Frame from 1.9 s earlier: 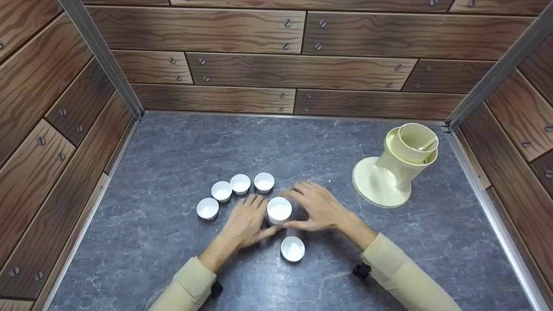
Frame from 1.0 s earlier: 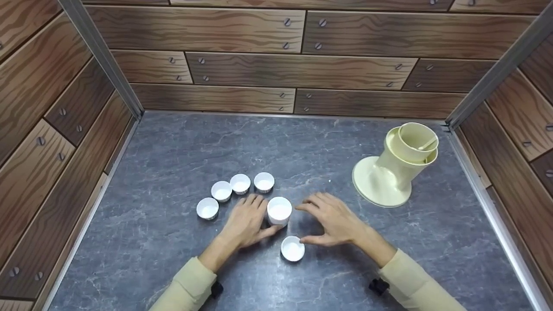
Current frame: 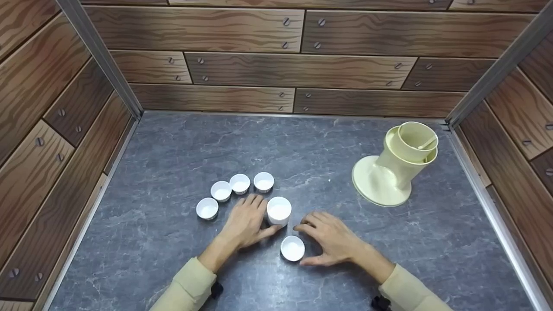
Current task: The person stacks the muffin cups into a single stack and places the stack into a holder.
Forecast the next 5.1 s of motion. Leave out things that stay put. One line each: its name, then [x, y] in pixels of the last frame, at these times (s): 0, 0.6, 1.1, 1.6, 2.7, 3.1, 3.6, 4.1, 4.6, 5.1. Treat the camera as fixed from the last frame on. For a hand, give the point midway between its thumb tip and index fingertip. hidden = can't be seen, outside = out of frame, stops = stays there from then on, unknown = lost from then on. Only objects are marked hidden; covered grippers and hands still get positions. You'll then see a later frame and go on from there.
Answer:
white paper muffin cup: [292, 250] [292, 250] [292, 250] [292, 250] [287, 251] [289, 251] [295, 245] [299, 238] [298, 232] [297, 228]
right hand: [305, 247] [303, 250] [303, 250] [302, 250] [296, 252] [297, 252] [303, 246] [306, 240] [307, 235] [306, 231]

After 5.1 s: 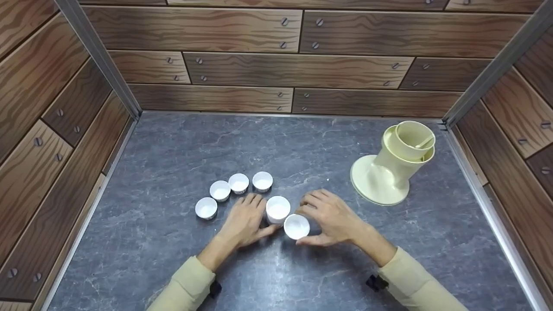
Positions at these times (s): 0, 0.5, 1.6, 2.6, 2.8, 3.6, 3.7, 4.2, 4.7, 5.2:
white paper muffin cup: [296, 227] [294, 223] [289, 210] [281, 206] stops
right hand: [304, 230] [302, 226] [296, 214] [289, 209] stops

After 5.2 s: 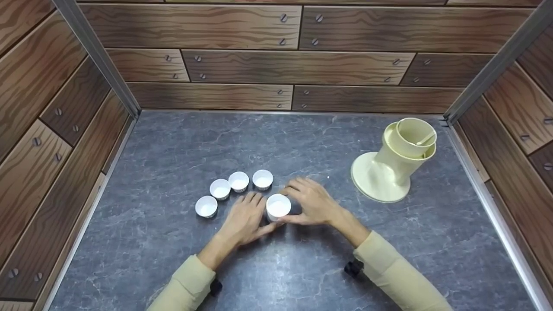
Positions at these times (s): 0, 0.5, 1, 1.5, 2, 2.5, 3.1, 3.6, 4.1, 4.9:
left hand: [282, 214] [279, 215] [268, 212] [256, 209] [239, 205] [228, 203] [220, 208] [219, 210] [218, 211] [222, 213]

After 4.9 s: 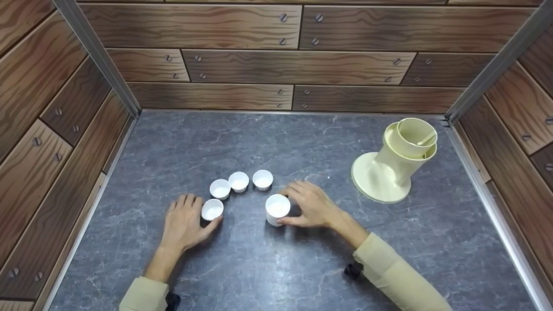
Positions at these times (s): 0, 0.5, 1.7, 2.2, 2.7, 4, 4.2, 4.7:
white paper muffin cup: [213, 210] [222, 209] [244, 205] [252, 203] [256, 199] [273, 200] [276, 201] [279, 204]
left hand: [222, 213] [232, 212] [254, 207] [261, 206] [264, 203] [282, 203] [285, 204] [288, 206]

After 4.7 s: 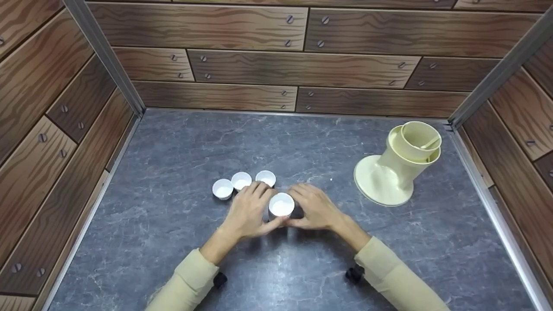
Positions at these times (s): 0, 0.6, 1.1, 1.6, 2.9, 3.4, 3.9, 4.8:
left hand: [291, 207] [289, 208] [289, 208] [290, 209] [263, 205] [251, 197] [242, 192] [236, 191]

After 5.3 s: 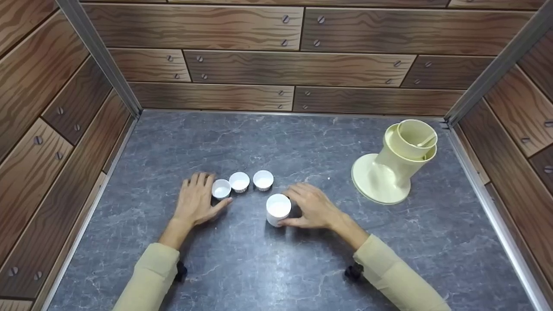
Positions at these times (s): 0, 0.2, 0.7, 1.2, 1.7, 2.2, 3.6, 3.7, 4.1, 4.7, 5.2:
white paper muffin cup: [221, 189] [221, 189] [221, 190] [221, 190] [220, 191] [218, 192] [239, 200] [241, 200] [250, 200] [255, 200] [260, 198]
left hand: [233, 191] [232, 191] [232, 193] [233, 192] [232, 192] [229, 195] [249, 202] [251, 203] [259, 202] [266, 203] [270, 201]

